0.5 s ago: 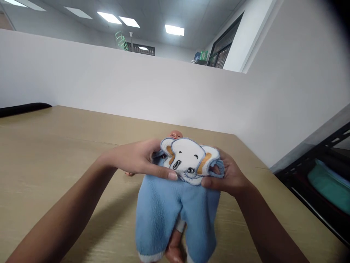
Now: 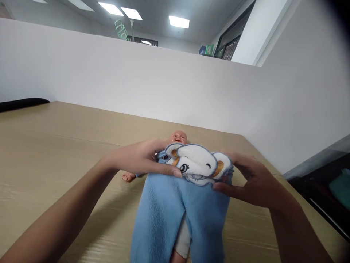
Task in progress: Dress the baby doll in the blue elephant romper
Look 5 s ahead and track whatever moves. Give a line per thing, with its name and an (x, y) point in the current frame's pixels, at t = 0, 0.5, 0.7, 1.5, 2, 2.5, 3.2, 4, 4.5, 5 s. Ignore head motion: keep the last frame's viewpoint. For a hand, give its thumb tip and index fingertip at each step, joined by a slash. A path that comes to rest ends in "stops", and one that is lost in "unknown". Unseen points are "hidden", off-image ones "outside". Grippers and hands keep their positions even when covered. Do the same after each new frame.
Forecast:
blue elephant romper: (185, 196) (183, 197) (179, 201) (185, 203) (183, 210) outside (173, 225) (163, 251) (161, 259) (167, 237)
left hand: (181, 176)/(184, 164) (177, 172)/(180, 169) (186, 170)/(182, 167) (160, 202)/(160, 187) (144, 250)/(155, 232) outside (165, 215)/(162, 206) (150, 249)/(150, 235) (147, 250)/(148, 226) (144, 229)/(149, 216)
right hand: (212, 186)/(211, 170) (219, 184)/(215, 165) (193, 215)/(185, 188) (198, 191)/(184, 181) (201, 217)/(181, 190) outside/(165, 234) (177, 215)/(173, 201) (172, 254)/(170, 243) (164, 253)/(163, 231) (170, 241)/(165, 231)

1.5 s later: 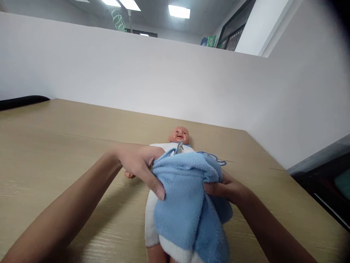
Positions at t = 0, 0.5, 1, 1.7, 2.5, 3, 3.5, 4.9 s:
blue elephant romper: (189, 199) (187, 206) outside (176, 220) (167, 245) (165, 252) (170, 232) (180, 222)
left hand: (163, 199)/(163, 183) (149, 247)/(159, 229) outside (169, 211)/(165, 202) (154, 243)/(154, 229) (151, 243)/(152, 220) (148, 224)/(152, 211) (188, 204)/(188, 195)
right hand: (202, 187)/(187, 177) (206, 213)/(184, 186) outside/(169, 229) (181, 210)/(176, 197) (176, 248)/(174, 238) (168, 246)/(166, 226) (174, 235)/(169, 225) (199, 217)/(190, 196)

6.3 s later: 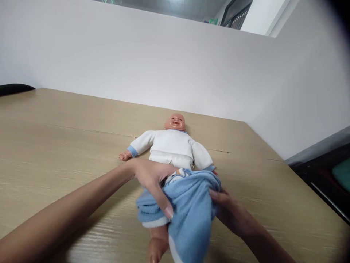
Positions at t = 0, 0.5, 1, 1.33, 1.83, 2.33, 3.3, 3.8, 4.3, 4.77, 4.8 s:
blue elephant romper: (183, 203) (185, 208) (179, 203) (182, 208) (181, 201) (181, 227) (182, 225) (176, 207) (171, 206) (167, 193) (166, 193)
left hand: (164, 226)/(188, 207) (180, 208)/(184, 208) (157, 224)/(179, 209) (161, 226)/(180, 213) (174, 218)/(186, 202) (181, 226)/(193, 205) (181, 238)/(192, 203) (177, 221)/(178, 209) (153, 212)/(155, 189) (151, 170)/(150, 170) (151, 171)/(150, 170)
right hand: (205, 192)/(190, 185) (206, 213)/(186, 195) (202, 198)/(183, 191) (230, 256)/(184, 213) (197, 211)/(190, 189) (186, 255)/(187, 228) (197, 239)/(196, 216) (201, 219)/(198, 196) (201, 191)/(195, 191) (194, 168)/(189, 172) (193, 169)/(189, 173)

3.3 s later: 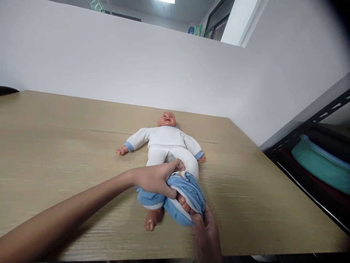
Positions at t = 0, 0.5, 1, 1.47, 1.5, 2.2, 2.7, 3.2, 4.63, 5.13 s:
blue elephant romper: (176, 196) (171, 182) (166, 181) (163, 175) (162, 175) (158, 173) (161, 165) (161, 168) (161, 172) (163, 166)
left hand: (175, 199)/(183, 176) (172, 188)/(172, 181) (152, 187)/(153, 169) (149, 155)/(147, 157) (149, 156)/(147, 157) (141, 153)/(140, 156) (150, 135)/(153, 131) (152, 141)/(151, 145) (143, 150)/(145, 148) (143, 146)/(149, 147)
right hand: (188, 207)/(188, 192) (191, 189)/(188, 174) (189, 167)/(185, 169) (184, 154)/(181, 159) (184, 154)/(181, 160) (183, 158)/(184, 164) (176, 141)/(177, 144) (183, 141)/(179, 142) (184, 160)/(178, 152) (183, 151)/(179, 152)

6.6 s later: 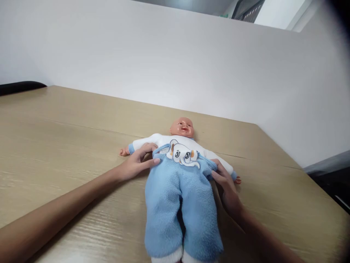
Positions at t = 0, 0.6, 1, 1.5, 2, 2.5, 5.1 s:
baby doll in white clothes: (180, 162) (181, 158) (183, 156) (183, 159) (183, 159) (183, 159) (184, 154)
blue elephant romper: (181, 194) (182, 187) (182, 185) (184, 189) (183, 188) (181, 186) (183, 185)
left hand: (160, 159)/(159, 159) (163, 155)/(159, 159) (161, 151)/(163, 154) (162, 150)/(162, 155) (157, 148)/(157, 148) (156, 150)/(157, 150) unknown
right hand: (209, 170)/(207, 171) (205, 165)/(205, 173) (210, 161)/(202, 159) (209, 160)/(208, 165) (197, 132)/(199, 136) (151, 146)/(146, 147) (181, 135)/(183, 140)

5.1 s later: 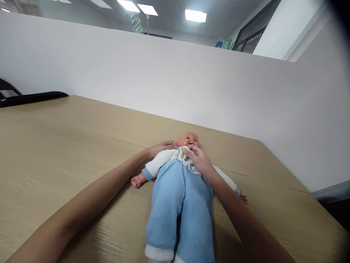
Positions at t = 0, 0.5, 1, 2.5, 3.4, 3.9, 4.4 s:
blue elephant romper: (182, 198) (183, 200) (183, 202) (179, 204) hidden hidden (174, 204)
right hand: (183, 148)/(185, 153) (185, 153)/(187, 158) (184, 154)/(185, 158) (211, 170)/(213, 162) unknown

